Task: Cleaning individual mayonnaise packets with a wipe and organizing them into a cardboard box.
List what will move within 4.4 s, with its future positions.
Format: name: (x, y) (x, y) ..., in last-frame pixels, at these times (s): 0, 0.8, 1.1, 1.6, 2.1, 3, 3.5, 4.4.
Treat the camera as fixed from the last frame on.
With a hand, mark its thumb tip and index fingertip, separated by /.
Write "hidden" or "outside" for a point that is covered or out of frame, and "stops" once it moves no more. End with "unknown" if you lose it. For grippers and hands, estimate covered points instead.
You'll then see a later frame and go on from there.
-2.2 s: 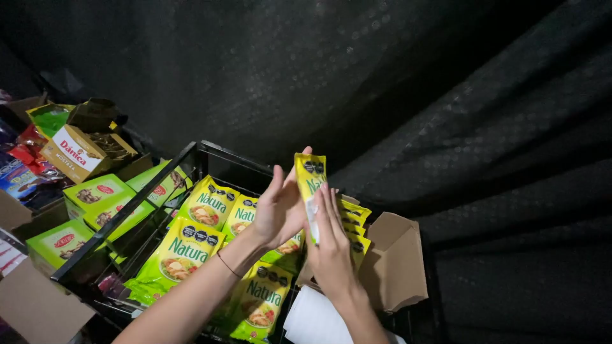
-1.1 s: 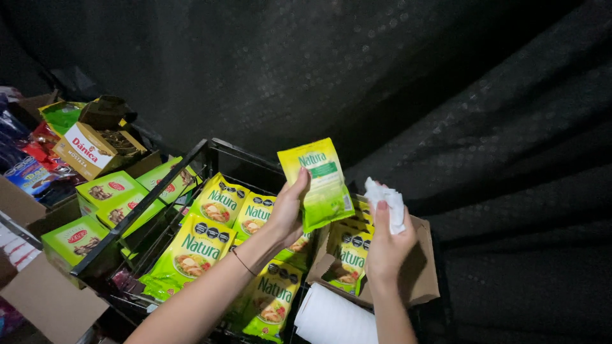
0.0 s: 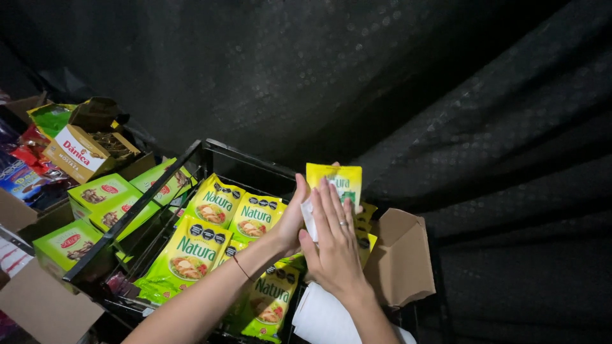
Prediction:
yellow-green Natura mayonnaise packet: (334, 196) (339, 219) (328, 214) (328, 205) (322, 196) (310, 192) (294, 179) (307, 193)
white paper wipe: (312, 218) (333, 203) (342, 199) (373, 197) (312, 212) (329, 202) (309, 225) (301, 224)
left hand: (299, 173)/(339, 169) (322, 186)/(351, 179) (320, 180)/(341, 188) (304, 172)/(332, 160) (298, 170)/(327, 159) (285, 163)/(314, 150) (259, 157)/(286, 143) (286, 166)/(325, 181)
right hand: (300, 231)/(312, 190) (324, 217)/(325, 184) (334, 209)/(343, 178) (371, 208)/(383, 180) (305, 225)/(319, 189) (327, 219)/(325, 188) (319, 235)/(301, 215) (304, 232)/(294, 205)

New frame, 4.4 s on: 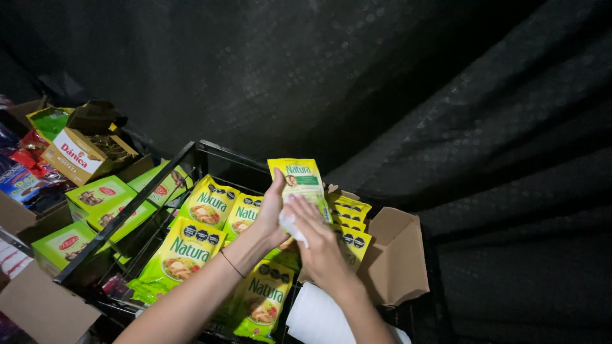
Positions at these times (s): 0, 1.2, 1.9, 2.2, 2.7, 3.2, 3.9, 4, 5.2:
yellow-green Natura mayonnaise packet: (299, 194) (287, 182) (299, 185) (311, 205) (317, 214) (371, 207) (380, 234) (380, 235) (387, 231)
white paper wipe: (293, 225) (310, 231) (317, 218) (334, 213) (360, 203) (416, 189) (392, 216) (390, 221) (372, 200)
left hand: (278, 166)/(318, 181) (258, 164)/(296, 160) (295, 177)/(308, 168) (314, 190)/(308, 166) (330, 202)/(314, 174) (324, 192)/(307, 154) (307, 181)/(304, 161) (307, 181)/(304, 161) (289, 223)/(285, 195)
right hand: (296, 232)/(285, 206) (316, 231)/(299, 213) (328, 223)/(308, 200) (333, 215)/(324, 203) (319, 209)/(332, 193) (385, 199)/(394, 186) (381, 228)/(375, 220) (384, 230)/(377, 224) (368, 202)/(365, 185)

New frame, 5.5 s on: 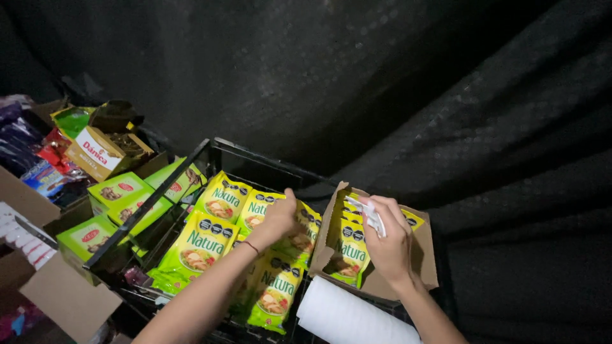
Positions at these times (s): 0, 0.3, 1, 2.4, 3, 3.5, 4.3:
yellow-green Natura mayonnaise packet: (302, 231) (303, 213) (340, 184) (327, 185) stops
white paper wipe: (370, 213) (368, 217) (381, 213) (330, 238) (358, 225) (348, 232) (364, 223)
left hand: (305, 232)/(290, 196) (307, 204)/(301, 200) (336, 163)/(343, 164) (320, 172)/(347, 189) (312, 164)/(346, 173) (314, 165)/(347, 173) (337, 181)/(346, 178)
right hand: (366, 216)/(360, 199) (370, 219)/(359, 203) (354, 215)/(366, 195) (337, 241)/(319, 231) (351, 226)/(346, 221) (343, 233)/(336, 225) (373, 226)/(357, 209)

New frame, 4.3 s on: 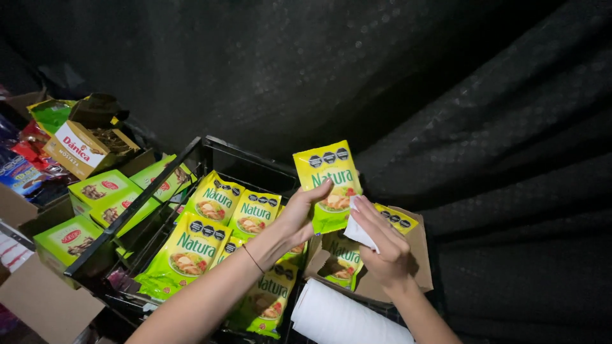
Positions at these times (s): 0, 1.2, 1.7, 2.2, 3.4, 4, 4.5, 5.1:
yellow-green Natura mayonnaise packet: (329, 186) (335, 191) (348, 210) (346, 200) (350, 226) (339, 210) (330, 197) (360, 195)
white paper wipe: (360, 226) (357, 240) (351, 220) (327, 240) (352, 213) (360, 221) (328, 240) (406, 221)
left hand: (333, 183)/(342, 180) (312, 168)/(351, 178) (330, 179)/(366, 191) (309, 170)/(360, 189) (349, 188)/(366, 197) (319, 170)/(348, 163) (306, 167)/(330, 153) (341, 193)/(321, 166)
right hand: (368, 229)/(353, 212) (361, 244)/(350, 225) (350, 228)/(350, 195) (331, 242)/(322, 215) (356, 224)/(350, 191) (367, 229)/(352, 201) (311, 252)/(325, 212) (391, 211)/(395, 202)

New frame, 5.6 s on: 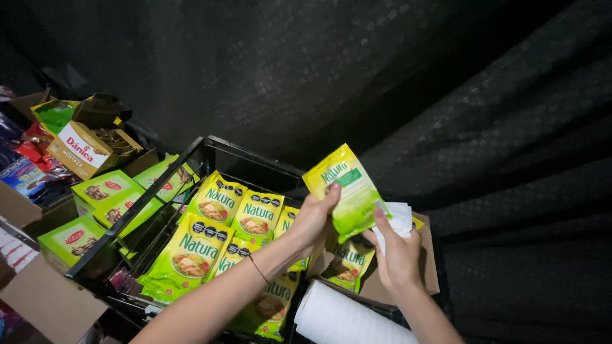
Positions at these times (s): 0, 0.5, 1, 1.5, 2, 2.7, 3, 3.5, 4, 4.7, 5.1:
yellow-green Natura mayonnaise packet: (346, 192) (346, 189) (332, 185) (332, 183) (339, 191) (326, 182) (335, 187) (331, 188) (339, 192) (346, 201) (350, 204)
white paper wipe: (395, 222) (400, 217) (367, 215) (351, 234) (340, 240) (338, 255) (335, 245) (356, 223) (342, 231) (354, 217) (390, 200)
left hand: (341, 188)/(351, 187) (352, 196)/(361, 188) (335, 184)/(344, 177) (329, 179)/(341, 175) (335, 179)/(352, 185) (310, 163)/(338, 165) (315, 166)/(350, 176) (312, 164)/(350, 168) (317, 168)/(356, 179) (328, 176)/(364, 179) (325, 174)/(359, 183)
right hand: (376, 212)/(377, 203) (382, 209)/(386, 201) (367, 223)/(364, 195) (356, 232)/(344, 213) (352, 242)/(336, 215) (329, 277)/(326, 238) (332, 272)/(326, 224) (359, 232)/(354, 198) (352, 236)/(342, 208) (353, 226)/(354, 192) (388, 210)/(395, 179)

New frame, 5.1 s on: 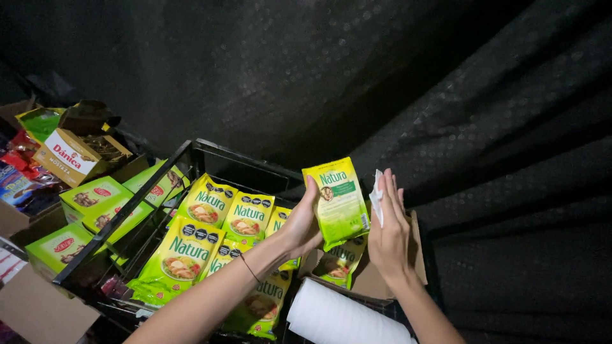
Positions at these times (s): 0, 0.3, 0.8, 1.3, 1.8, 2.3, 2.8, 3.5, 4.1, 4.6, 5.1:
yellow-green Natura mayonnaise packet: (338, 203) (335, 200) (347, 210) (354, 219) (345, 217) (339, 207) (333, 200) (351, 226) (388, 235) (381, 230) (382, 239)
white paper wipe: (377, 198) (327, 227) (334, 220) (342, 224) (345, 211) (370, 202) (337, 226) (382, 229) (407, 214) (392, 211) hidden
left hand: (312, 174)/(346, 182) (308, 173)/(354, 190) (321, 181)/(359, 189) (340, 195)/(363, 184) (339, 193)/(363, 196) (321, 176)/(344, 185) (317, 176)/(349, 181) (356, 221)/(342, 201) (367, 219)/(370, 229) unknown
right hand: (375, 208)/(381, 177) (334, 232)/(328, 202) (336, 227)/(335, 195) (342, 224)/(339, 194) (344, 220)/(352, 185) (366, 210)/(370, 179) (318, 239)/(342, 194) (353, 226)/(365, 203) (400, 216)/(393, 208) (384, 219)/(377, 210) (392, 227)/(387, 219)

